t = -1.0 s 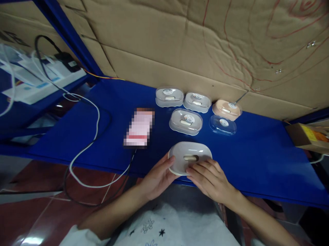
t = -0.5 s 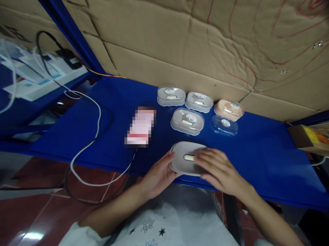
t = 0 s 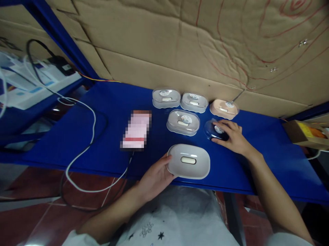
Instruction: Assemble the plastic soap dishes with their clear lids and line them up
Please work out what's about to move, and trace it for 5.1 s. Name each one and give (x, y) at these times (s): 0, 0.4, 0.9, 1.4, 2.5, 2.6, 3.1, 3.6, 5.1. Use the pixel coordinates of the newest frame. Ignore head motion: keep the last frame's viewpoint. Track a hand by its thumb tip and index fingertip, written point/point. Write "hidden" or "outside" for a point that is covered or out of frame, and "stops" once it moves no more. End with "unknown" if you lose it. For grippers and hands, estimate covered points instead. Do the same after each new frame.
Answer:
grey slotted soap dish tray: (189, 161) (186, 161) (183, 162) (181, 162) (211, 146) (217, 137) (239, 132) stops
clear lid with round sticker: (216, 131) (205, 147) (185, 159) (183, 159) (212, 143) (218, 135) (240, 129) stops
cream soap dish base: (189, 161) (189, 160) (186, 159) (184, 158) hidden hidden (231, 129) stops
grey slotted soap dish tray: (183, 123) (183, 123) (183, 123) (183, 123) (183, 123) (183, 123) (183, 134) (182, 159) (197, 138)
clear lid with round sticker: (184, 120) (184, 120) (184, 120) (184, 120) (184, 120) (184, 120) (184, 131) (192, 136) (203, 120)
cream soap dish base: (182, 124) (182, 124) (182, 124) (182, 124) (182, 124) (182, 124) (183, 134) (182, 158) (186, 165)
left hand: (174, 155)/(181, 149) (175, 157)/(180, 147) (171, 151)/(179, 149) (170, 149)/(179, 147) (174, 162)/(174, 143) (175, 164)/(175, 144) (175, 166)/(171, 143) (178, 171)/(172, 143) (180, 176)/(182, 153)
right hand: (213, 138)/(213, 123) (214, 163)/(202, 139) (185, 180)/(183, 154) (186, 173)/(180, 155) (212, 157)/(213, 135) (214, 150)/(219, 127) (187, 148)/(183, 131) (198, 148)/(194, 134) (195, 147)/(192, 136)

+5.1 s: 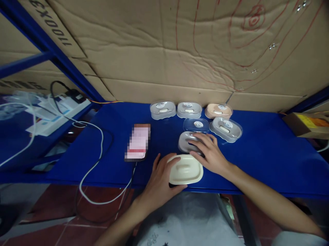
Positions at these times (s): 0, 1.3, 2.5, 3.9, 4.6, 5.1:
grey slotted soap dish tray: (192, 142) (180, 157) (181, 165) (176, 164) (180, 166) (179, 165)
clear lid with round sticker: (196, 125) (196, 125) (194, 139) (178, 161) stops
cream soap dish base: (185, 169) (172, 168) (182, 165) hidden (182, 164) (181, 164)
left hand: (182, 182)/(180, 159) (162, 156)/(170, 151) (168, 158)/(174, 152) (168, 160)/(170, 150) (165, 158)/(172, 149) (162, 157)/(171, 151)
right hand: (192, 151)/(188, 141) (187, 177)/(179, 164) (193, 149)/(191, 132) (185, 177)/(175, 161) (190, 186)/(182, 152) (189, 183)/(182, 155)

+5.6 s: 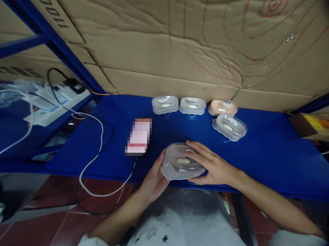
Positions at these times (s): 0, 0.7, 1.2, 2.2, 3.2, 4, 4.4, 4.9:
grey slotted soap dish tray: (229, 128) (229, 128) (229, 128) (218, 126) (186, 143) (184, 159) (186, 160) (188, 161)
clear lid with round sticker: (230, 125) (230, 124) (230, 120) (188, 164) (171, 168) (180, 157) (185, 158) (187, 159)
grey slotted soap dish tray: (182, 162) (197, 132) stops
clear lid with round sticker: (184, 158) (197, 129) stops
cream soap dish base: (183, 161) (196, 133) stops
left hand: (164, 151)/(173, 145) (171, 155)/(177, 145) (172, 157)/(180, 148) (176, 160)/(181, 149) (151, 154)/(155, 146) (163, 152)/(163, 146) (168, 153)/(171, 145) (170, 153)/(173, 145)
right hand: (190, 180)/(184, 153) (214, 133)/(212, 117) (221, 126)/(230, 111) (215, 135)/(217, 127) (198, 158)/(188, 151) (201, 173)/(199, 154) (205, 156)/(192, 138) (207, 154)/(193, 138)

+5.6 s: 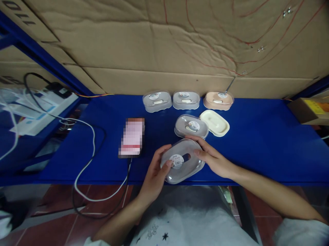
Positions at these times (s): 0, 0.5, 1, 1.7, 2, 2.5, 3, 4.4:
grey slotted soap dish tray: (184, 161) (190, 162) (189, 163) (190, 165) (191, 165) (191, 166) (184, 162) (198, 179)
clear lid with round sticker: (181, 161) (187, 163) (185, 164) (184, 168) (186, 168) (186, 169) (173, 163) (197, 185)
cream soap dish base: (214, 123) (214, 123) (214, 123) (214, 123) (214, 123) (214, 123) (214, 123) (205, 164)
left hand: (169, 159)/(169, 146) (186, 182)/(174, 149) (182, 188)/(171, 149) (185, 190)/(174, 151) (187, 192)/(176, 152) (188, 190)/(175, 151) (183, 185)/(165, 147) (190, 198)/(191, 171)
right hand: (192, 150)/(185, 138) (194, 150)/(186, 139) (211, 171)/(185, 136) (204, 179)/(185, 137) (204, 184)/(185, 138) (203, 164)/(186, 136) (211, 127)/(223, 112) (194, 146)/(186, 157)

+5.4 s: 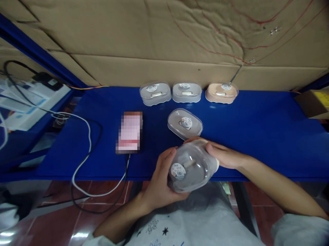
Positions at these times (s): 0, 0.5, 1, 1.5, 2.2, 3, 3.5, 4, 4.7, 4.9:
grey slotted soap dish tray: (194, 165) (194, 166) (195, 166) (191, 162) (187, 160) (184, 161) (184, 163) (182, 163) (218, 111) (219, 110)
clear lid with round sticker: (189, 169) (188, 168) (190, 167) (190, 162) (186, 157) (184, 157) (184, 157) (182, 155) (219, 105) (220, 104)
cream soap dish base: (204, 157) (205, 158) (203, 161) (190, 159) hidden hidden hidden hidden hidden hidden
left hand: (186, 185)/(175, 150) (188, 189)/(176, 147) (190, 191)/(179, 147) (185, 177)/(177, 152) (187, 175)/(177, 149) (186, 176)/(173, 147) (184, 179)/(170, 147) (167, 174)/(163, 143) (177, 167)/(168, 143) (177, 167)/(170, 144)
right hand: (204, 145)/(185, 143) (203, 143)/(184, 145) (201, 142)/(184, 143) (197, 152)/(186, 134) (195, 141)/(188, 133) (194, 167)/(183, 141) (196, 181)/(182, 142) (194, 172)/(181, 147) (223, 122)/(225, 102) (224, 122)/(226, 101)

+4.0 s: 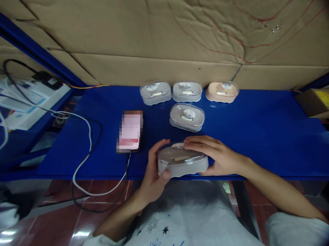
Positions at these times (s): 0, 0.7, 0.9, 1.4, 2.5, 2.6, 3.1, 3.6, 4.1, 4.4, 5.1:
grey slotted soap dish tray: (182, 162) (218, 110) stops
clear lid with round sticker: (182, 154) (220, 104) (221, 102) (221, 104) (219, 107) stops
grey slotted soap dish tray: (187, 118) (187, 118) (187, 118) (187, 118) (189, 133) (187, 140) (186, 154) (183, 151) (190, 134) (187, 130) (190, 136)
clear lid with round sticker: (188, 115) (188, 115) (188, 115) (188, 115) (189, 131) (187, 138) (188, 124) (184, 111) stops
cream soap dish base: (187, 118) (187, 118) (187, 118) (187, 118) (188, 132) (186, 140) (185, 154) (184, 152) (187, 157) (188, 158) (189, 167)
left hand: (168, 173)/(163, 141) (177, 166)/(169, 142) (177, 166)/(171, 143) (177, 166)/(176, 146) (179, 165)/(175, 146) (181, 166)/(172, 145) (185, 170)/(176, 144) (183, 166)/(175, 144) (186, 169)/(176, 144) (185, 172)/(184, 149) (191, 191)/(163, 148)
right hand: (195, 170)/(182, 146) (224, 121)/(225, 101) (224, 121)/(227, 100) (225, 119)/(223, 100) (196, 149)/(195, 134) (197, 156)/(195, 140) (196, 135)/(196, 124) (190, 174)/(181, 154) (194, 147)/(190, 137) (193, 147)/(185, 134) (194, 155)/(186, 154)

